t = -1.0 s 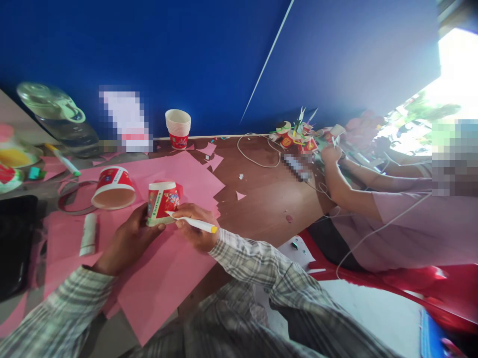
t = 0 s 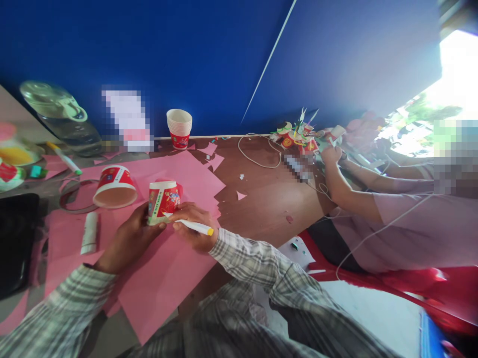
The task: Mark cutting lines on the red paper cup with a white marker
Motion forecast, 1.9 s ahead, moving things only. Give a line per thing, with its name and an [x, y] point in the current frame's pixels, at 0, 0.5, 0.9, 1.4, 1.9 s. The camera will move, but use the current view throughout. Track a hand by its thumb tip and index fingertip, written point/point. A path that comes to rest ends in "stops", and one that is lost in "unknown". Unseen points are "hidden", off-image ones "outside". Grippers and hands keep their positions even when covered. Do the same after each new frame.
white marker with yellow end: [191, 225] [197, 219] [197, 220] [196, 222] [211, 208]
right hand: [176, 223]/[170, 219] [183, 218]/[177, 213] [183, 218]/[176, 215] [182, 220]/[175, 217] [199, 203]/[194, 188]

